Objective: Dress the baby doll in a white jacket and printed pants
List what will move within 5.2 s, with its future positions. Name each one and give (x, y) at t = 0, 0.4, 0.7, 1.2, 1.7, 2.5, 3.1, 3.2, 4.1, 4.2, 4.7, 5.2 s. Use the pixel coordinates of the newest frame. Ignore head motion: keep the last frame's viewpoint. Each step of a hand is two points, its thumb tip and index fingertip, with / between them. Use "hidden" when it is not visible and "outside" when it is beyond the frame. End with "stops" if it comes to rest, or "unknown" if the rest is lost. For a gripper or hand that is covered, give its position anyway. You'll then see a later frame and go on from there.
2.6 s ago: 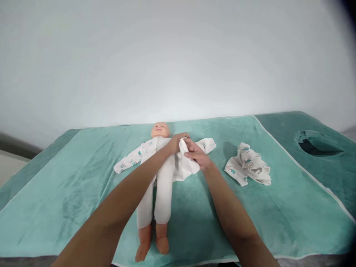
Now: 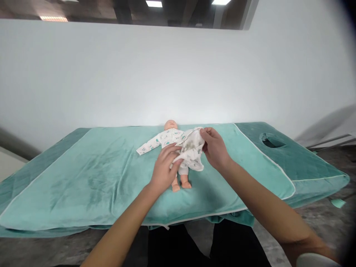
printed baby pants: (191, 151) (187, 175) (189, 184) (204, 162) (192, 179) (192, 181) (181, 203) (181, 205) (191, 213) (190, 209) (185, 223) (181, 197)
left hand: (181, 156)/(183, 157) (178, 131)/(174, 136) (175, 124)/(172, 131) (206, 164)/(202, 144) (189, 145)/(187, 144) (192, 162)/(194, 154) (187, 181)/(188, 180) (187, 179)/(187, 176) unknown
right hand: (202, 128)/(203, 132) (195, 172)/(194, 159) (207, 172)/(200, 172) (206, 139)/(202, 148) (200, 184)/(207, 178) (202, 148)/(189, 150) (194, 211)/(180, 205) (192, 208)/(179, 198) (204, 222)/(181, 211) (202, 207)/(184, 198) (197, 229)/(182, 223) (192, 182)/(191, 183)

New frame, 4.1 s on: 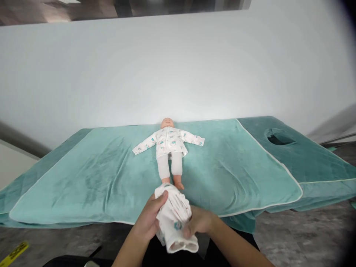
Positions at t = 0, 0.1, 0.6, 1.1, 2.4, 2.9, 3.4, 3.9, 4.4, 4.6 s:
printed baby pants: (175, 218) (175, 213) (171, 226) (173, 198) (172, 168) (170, 164) (169, 160) stops
right hand: (184, 232)/(165, 216) (183, 215)/(169, 202) (180, 236)/(168, 227) (184, 183)/(183, 184) (191, 158)/(190, 156) (179, 145)/(178, 147) (178, 145)/(176, 146) (172, 150)/(171, 151) (170, 159)/(167, 156) (173, 147)/(170, 151)

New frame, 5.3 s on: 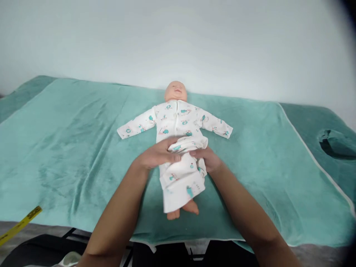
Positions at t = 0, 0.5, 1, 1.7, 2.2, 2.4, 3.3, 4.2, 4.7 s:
printed baby pants: (183, 171) (183, 186) (182, 195) (184, 192) (179, 193) (179, 191) (169, 202) (170, 185) (174, 187)
left hand: (185, 158)/(192, 142) (185, 176)/(185, 162) (179, 199)/(184, 184) (184, 244)/(188, 189) (172, 203)/(162, 177) (173, 209)/(161, 188) (162, 227)/(160, 204) (145, 174)/(146, 161) (163, 144)/(162, 142)
right hand: (189, 154)/(180, 145) (185, 186)/(178, 166) (181, 201)/(173, 177) (196, 186)/(182, 176) (179, 228)/(169, 198) (176, 203)/(172, 192) (166, 206)/(169, 189) (175, 172)/(179, 164) (192, 137)/(193, 138)

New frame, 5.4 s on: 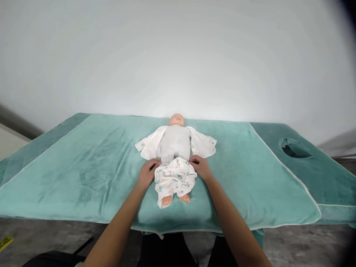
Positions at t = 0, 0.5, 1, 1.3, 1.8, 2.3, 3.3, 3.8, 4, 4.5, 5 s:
printed baby pants: (176, 179) (174, 185) (175, 183) (174, 177) (176, 170) (177, 163) (178, 162) (177, 162) (180, 162) (176, 163) (178, 160)
left hand: (161, 164)/(161, 168) (160, 177)/(160, 174) (160, 172)/(160, 172) (160, 158)/(160, 161) (166, 143)/(166, 145) (166, 134)/(166, 134) (164, 145)/(165, 142) unknown
right hand: (188, 163)/(190, 165) (190, 181)/(188, 177) (190, 172)/(194, 175) (188, 161)/(188, 163) (188, 145)/(190, 148) (187, 138)/(189, 141) (190, 142)/(190, 140) (187, 138)/(191, 138) (187, 138)/(190, 137) (186, 138)/(188, 138) (188, 130)/(191, 133)

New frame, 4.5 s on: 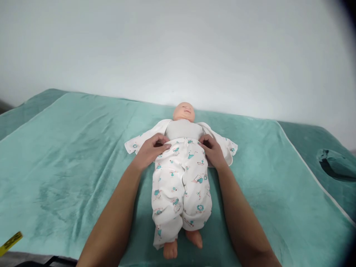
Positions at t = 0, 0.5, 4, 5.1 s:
baby doll: (183, 157) (183, 157) (182, 148) (185, 149)
printed baby pants: (182, 185) (183, 175) (178, 175) (183, 174)
left hand: (171, 145)/(170, 144) (172, 128)/(169, 128) unknown
right hand: (198, 144)/(200, 144) (201, 131)/(204, 135) (198, 150)/(193, 149) (196, 141)/(193, 139)

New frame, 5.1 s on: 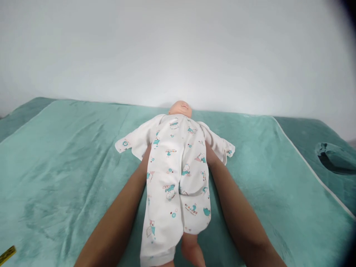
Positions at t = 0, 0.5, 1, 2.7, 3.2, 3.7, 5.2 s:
baby doll: (179, 153) (177, 157) (177, 157) (190, 155) (188, 157) (185, 163) (186, 174)
white baby jacket: (145, 134) (145, 134) (145, 134) (151, 141) (150, 146) (148, 152) (175, 148)
printed baby pants: (178, 179) (176, 179) (176, 176) (193, 173) (191, 173) (188, 179) (191, 205)

